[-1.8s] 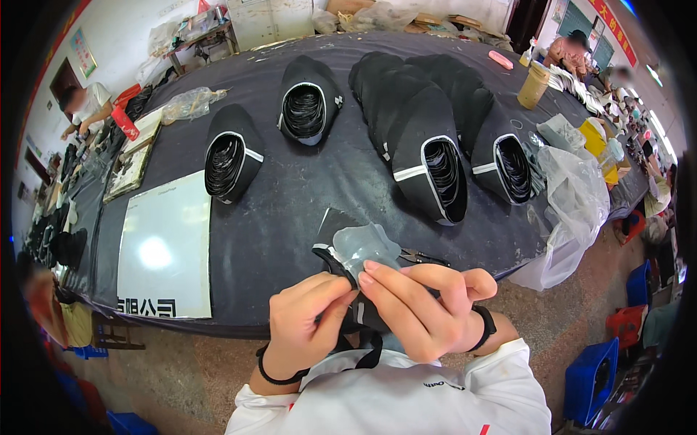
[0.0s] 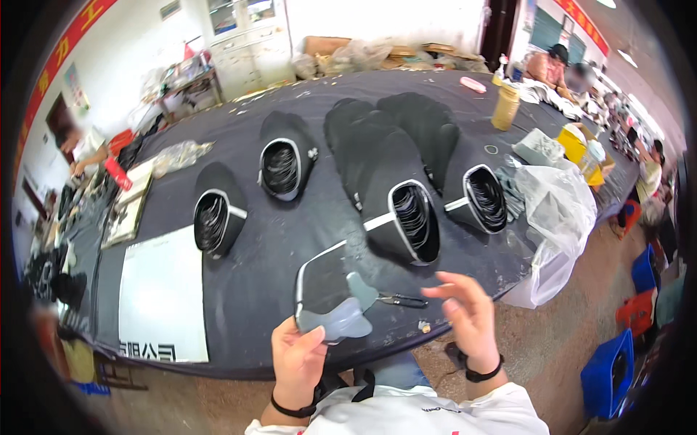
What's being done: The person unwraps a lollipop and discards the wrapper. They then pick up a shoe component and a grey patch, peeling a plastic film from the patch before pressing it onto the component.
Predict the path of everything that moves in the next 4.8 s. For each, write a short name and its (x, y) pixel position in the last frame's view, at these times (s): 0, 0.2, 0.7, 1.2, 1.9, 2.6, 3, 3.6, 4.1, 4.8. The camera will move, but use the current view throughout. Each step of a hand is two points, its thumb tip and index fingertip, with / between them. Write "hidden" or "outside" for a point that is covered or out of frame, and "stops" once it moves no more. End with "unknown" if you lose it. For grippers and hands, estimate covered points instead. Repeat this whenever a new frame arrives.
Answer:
black shoe upper with white trim: (325, 283) (325, 294) (317, 300) (300, 288) (330, 287) (329, 302) (217, 188) (287, 149) stops
grey heel patch: (335, 321) (339, 330) (335, 333) (323, 312) (335, 320) (334, 339) (218, 242) hidden hidden (285, 204)
left hand: (315, 333)/(320, 308) (319, 339)/(328, 316) (319, 349)/(319, 326) (303, 329)/(307, 309) (336, 328)/(327, 300) (327, 324)/(337, 304) (239, 250)/(220, 185) (290, 197)/(290, 168) (323, 219)/(305, 194) (345, 323)/(349, 314)
right hand: (455, 299)/(457, 273) (366, 326)/(361, 295) (341, 314)/(348, 316) (348, 313)/(352, 313) (344, 302)/(334, 296) (353, 303)/(331, 314) (355, 331)/(351, 348) (344, 356)/(345, 357) (359, 308)/(359, 290) (364, 333)/(356, 309)

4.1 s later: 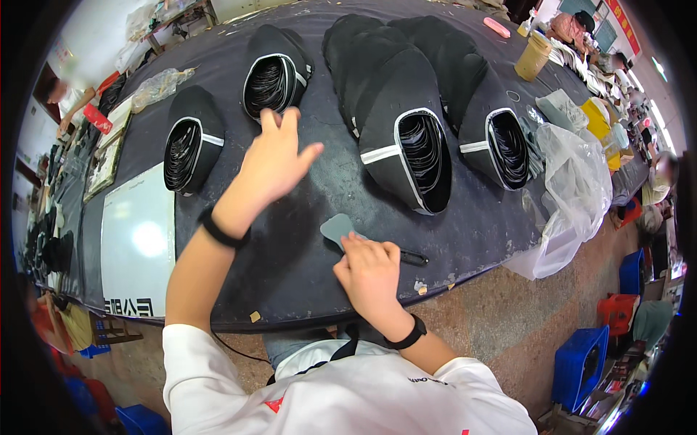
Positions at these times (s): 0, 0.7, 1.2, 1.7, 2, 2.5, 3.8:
stack of grey heel patches: (340, 232) (335, 257) (317, 275) (318, 271) (330, 275) (349, 258) (338, 250)
left hand: (310, 147)/(289, 116) (325, 296)/(331, 284) (321, 299)/(325, 295) (330, 298)/(325, 292) (327, 297)/(321, 292) (294, 287)/(297, 286) (337, 272)/(332, 265)
right hand: (347, 258)/(349, 238) (350, 306)/(340, 280) (341, 308)/(336, 285) (336, 293)/(336, 279) (342, 286)/(344, 279) (370, 250)/(366, 251) (343, 277)/(348, 269)

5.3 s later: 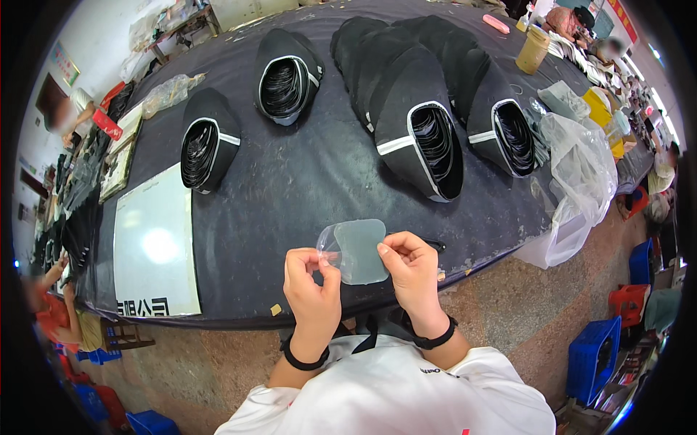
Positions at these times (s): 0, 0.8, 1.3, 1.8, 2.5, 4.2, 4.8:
stack of grey heel patches: (362, 251) (372, 228) (372, 228) (367, 242) (359, 258) (373, 214) (373, 214)
clear plastic film: (329, 246) (505, 230) (552, 223) hidden hidden hidden hidden
grey heel patch: hidden hidden hidden hidden hidden (397, 216) (386, 228)
left hand: (318, 258)/(317, 256) (348, 264)/(351, 257) (364, 269)/(361, 260) (353, 262)/(356, 257) (357, 272)/(359, 268) (392, 237)/(397, 232) (388, 253)/(387, 247)
right hand: (380, 247)/(381, 246) (514, 231)/(514, 228) (544, 228)/(552, 216) (387, 275)/(377, 250) (376, 279)/(370, 262) (411, 238)/(414, 228) (405, 256)/(407, 245)

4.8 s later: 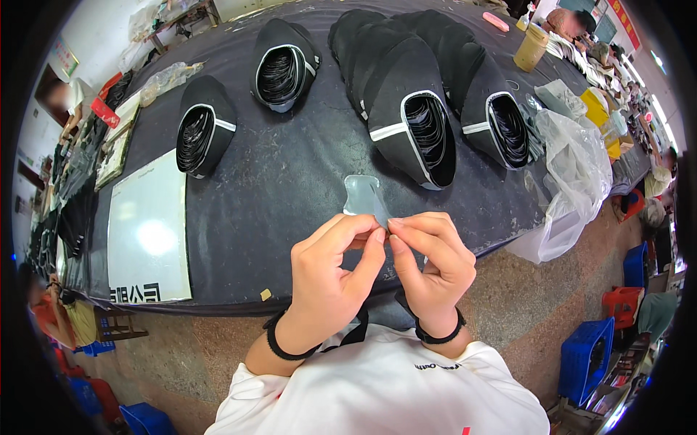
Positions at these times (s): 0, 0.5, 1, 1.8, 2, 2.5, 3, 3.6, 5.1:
grey heel patch: (376, 209) (371, 214) (365, 212) (455, 207) (439, 204) (401, 223) (389, 227) (401, 227) (333, 242)
grey heel patch: hidden hidden hidden (333, 191) (356, 169) (330, 141) (289, 151) stops
black shoe upper with white trim: (205, 126) (205, 126) (205, 126) (205, 126) (205, 126) (205, 126) (205, 126) (207, 145) (298, 198)
left hand: (378, 234)/(376, 228) (374, 237)/(380, 232) (370, 237)/(375, 231) (305, 200)/(312, 195) (330, 167)/(332, 170) (333, 156)/(330, 164) (236, 192)/(211, 176) (205, 171)/(203, 170) (314, 258)/(299, 220)
right hand: (395, 238)/(397, 226) (394, 238)/(396, 220) (391, 241)/(391, 224) (465, 193)/(459, 191) (449, 198)/(451, 189) (408, 219)/(411, 207) (395, 223)/(399, 212) (399, 229)/(401, 217) (343, 246)/(358, 202)

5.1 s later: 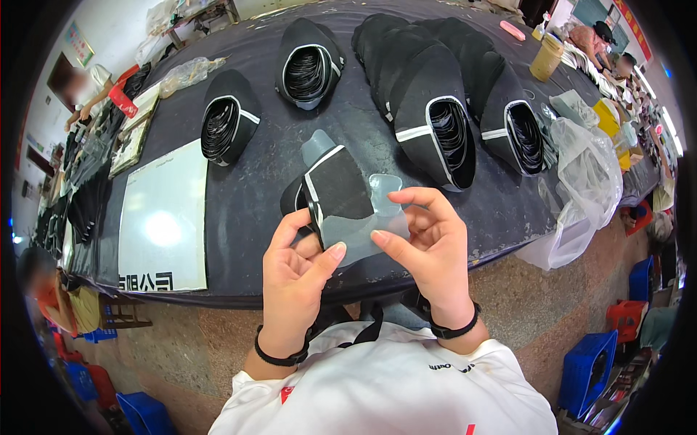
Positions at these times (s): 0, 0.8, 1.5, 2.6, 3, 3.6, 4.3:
grey heel patch: (364, 234) (363, 236) (358, 252) (361, 264) (334, 243) (343, 242) (362, 268)
black shoe upper with white trim: (330, 190) (336, 193) (349, 208) (350, 218) (326, 204) (326, 205) (356, 220)
left hand: (345, 248)/(330, 212) (343, 251)/(324, 220) (346, 287)/(343, 243) (347, 280)/(344, 235) (318, 266)/(320, 219) (324, 267)/(323, 222) (361, 260)/(364, 233)
right hand: (374, 237)/(390, 197) (354, 246)/(374, 179) (385, 253)/(371, 206) (376, 239)/(381, 229) (391, 228)/(385, 219) (387, 235)/(383, 242) (361, 239)/(353, 238)

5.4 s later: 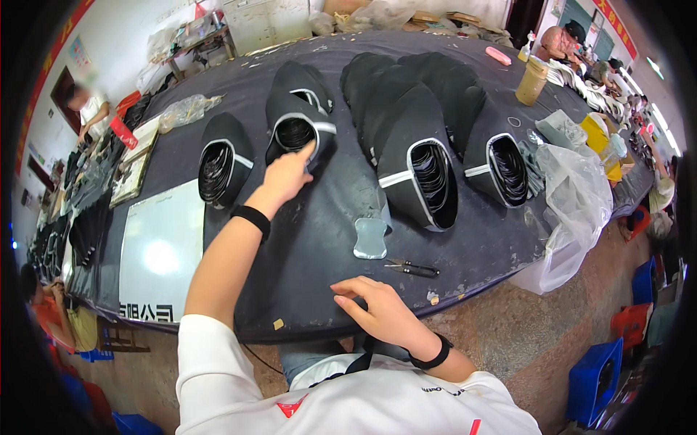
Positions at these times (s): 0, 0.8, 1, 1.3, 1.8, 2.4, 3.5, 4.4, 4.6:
grey heel patch: (308, 163) (296, 154) stops
grey heel patch: (380, 207) (400, 242) (405, 252) (369, 267) (377, 276) (386, 270) (344, 281) (332, 287) (321, 297)
black shoe upper with white trim: (300, 128) (302, 101) stops
black shoe upper with white trim: (224, 159) (224, 159) (224, 159) (224, 159) (225, 161) (282, 266) (280, 273) (280, 269) (283, 279)
left hand: (307, 181)/(316, 140) (303, 163)/(284, 121) (280, 195)/(248, 160) (249, 226)/(223, 195) (231, 216)/(223, 210) (265, 242)/(277, 237) (326, 294)/(333, 277) (316, 303)/(302, 284) (305, 309)/(295, 291)
right hand: (342, 299)/(338, 288) (381, 245)/(392, 221) (413, 259)/(420, 249) (388, 274)/(392, 268) (384, 272)/(399, 254) (374, 271)/(385, 256) (337, 288)/(351, 263) (325, 297)/(344, 231) (341, 292)/(345, 236)

